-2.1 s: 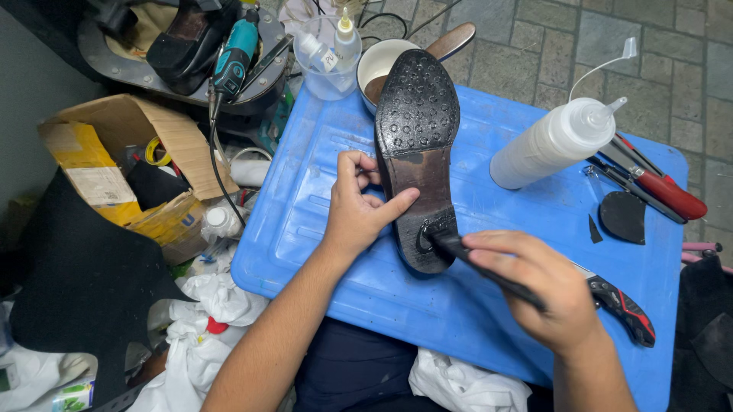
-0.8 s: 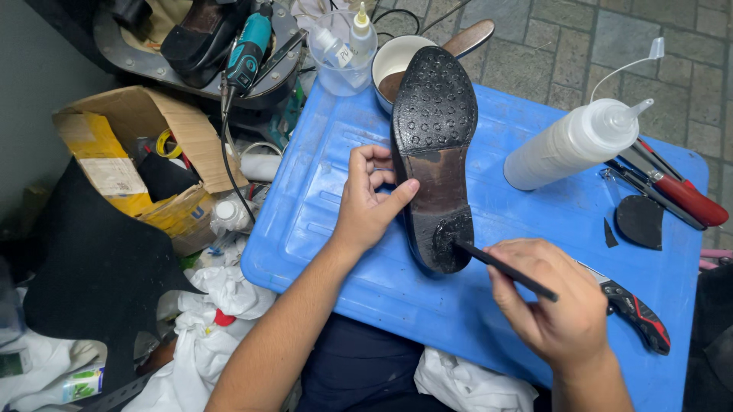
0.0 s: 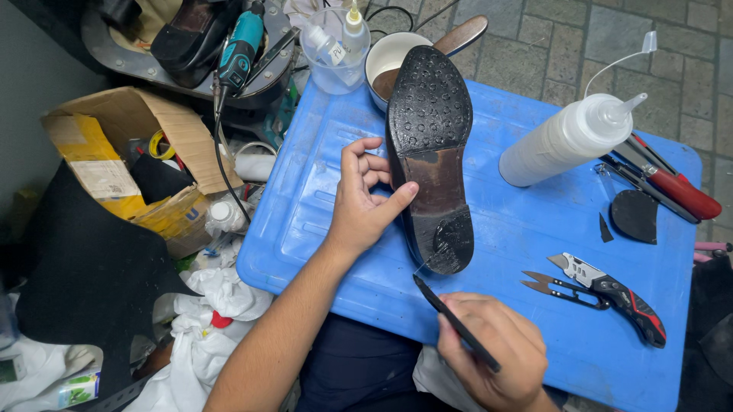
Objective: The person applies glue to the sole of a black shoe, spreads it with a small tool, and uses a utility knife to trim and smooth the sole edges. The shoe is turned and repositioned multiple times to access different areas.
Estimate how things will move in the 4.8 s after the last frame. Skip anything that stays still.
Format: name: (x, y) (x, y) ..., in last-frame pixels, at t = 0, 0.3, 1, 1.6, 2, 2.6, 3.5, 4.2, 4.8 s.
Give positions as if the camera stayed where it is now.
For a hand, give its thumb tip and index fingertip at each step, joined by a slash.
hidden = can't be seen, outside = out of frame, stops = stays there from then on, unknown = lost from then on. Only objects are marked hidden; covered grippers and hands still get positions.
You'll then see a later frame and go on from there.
small black glue brush: (456, 323) (460, 329) (482, 269) (494, 250) (477, 250) (471, 193) (525, 216) (494, 225) (493, 239)
right hand: (446, 314)/(456, 309) (449, 323)/(460, 315) (468, 264)/(480, 264) (479, 247)/(486, 243) (461, 250)/(469, 247) (473, 198)/(464, 193) (522, 215)/(526, 204) (489, 222)/(497, 221) (491, 242)/(499, 233)

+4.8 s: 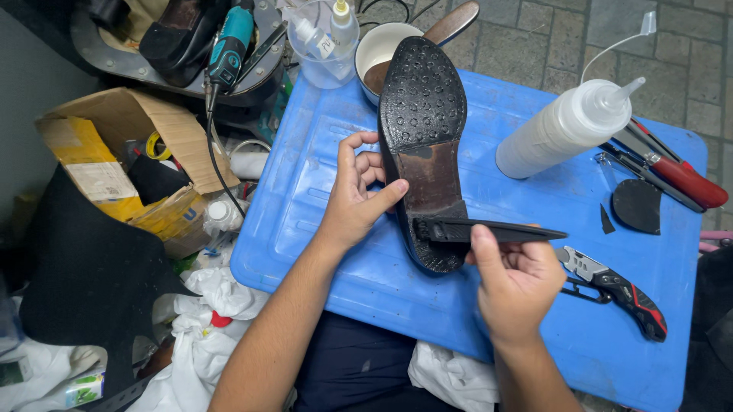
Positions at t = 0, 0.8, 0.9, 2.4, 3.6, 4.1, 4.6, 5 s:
black leather shoe: (424, 152) (422, 152) (421, 152) (431, 173) (457, 265) (446, 262) (429, 266) (435, 234)
small black glue brush: (488, 231) (525, 254) (523, 249) (546, 230) (530, 295) (519, 308) (482, 297) (479, 285)
left hand: (403, 184)/(376, 135) (402, 183)/(374, 134) (402, 183)/(372, 134) (402, 189)/(382, 144) (417, 313)/(419, 220) (408, 305)/(410, 220) (389, 291)/(405, 226) outside/(346, 244)
right hand: (485, 234)/(493, 225) (513, 251)/(522, 249) (513, 246)/(523, 241) (552, 232)/(558, 219) (544, 280)/(532, 280) (488, 294)/(513, 286) (459, 277)/(487, 272) (463, 255)/(492, 258)

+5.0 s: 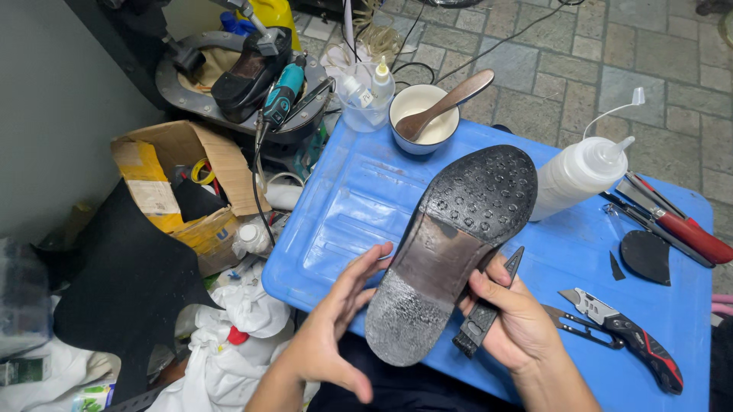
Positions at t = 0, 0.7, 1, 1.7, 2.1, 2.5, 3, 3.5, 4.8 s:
black leather shoe: (451, 250) (195, 185) (142, 88) (201, 34) (221, 45) stops
small black glue brush: (488, 302) (377, 268) (318, 233) (312, 245) (308, 237) (363, 236) (464, 296) (451, 172) hidden
left hand: (365, 401)/(374, 247) (194, 267)/(175, 233) (156, 138)/(135, 128) (216, 80)/(183, 63) (202, 101)/(152, 81) (231, 175)/(231, 165) (480, 278)/(496, 284) (493, 179)/(469, 172) (670, 136)/(678, 131)
right hand: (475, 273)/(501, 279) (333, 242)/(352, 250) (273, 193)/(285, 202) (263, 201)/(286, 205) (273, 191)/(285, 199) (358, 199)/(357, 201) (475, 308)/(500, 295) (589, 220)/(659, 187) (583, 186)/(651, 149)

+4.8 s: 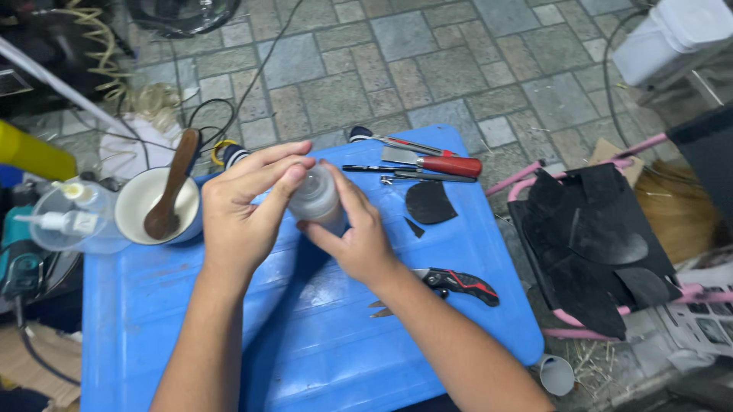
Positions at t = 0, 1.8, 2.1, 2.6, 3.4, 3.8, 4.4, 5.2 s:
large translucent squeeze bottle: (316, 199) outside hidden hidden hidden hidden hidden hidden
blue-lidded plastic storage box: (304, 286) (304, 286) (304, 286) (388, 331) (315, 308) (306, 285) (307, 277) (320, 267)
right hand: (302, 226)/(327, 163) outside outside (623, 346)/(597, 336) (520, 257)/(507, 250) (495, 231)/(489, 228) (482, 223)/(500, 228) (484, 212)/(508, 229)

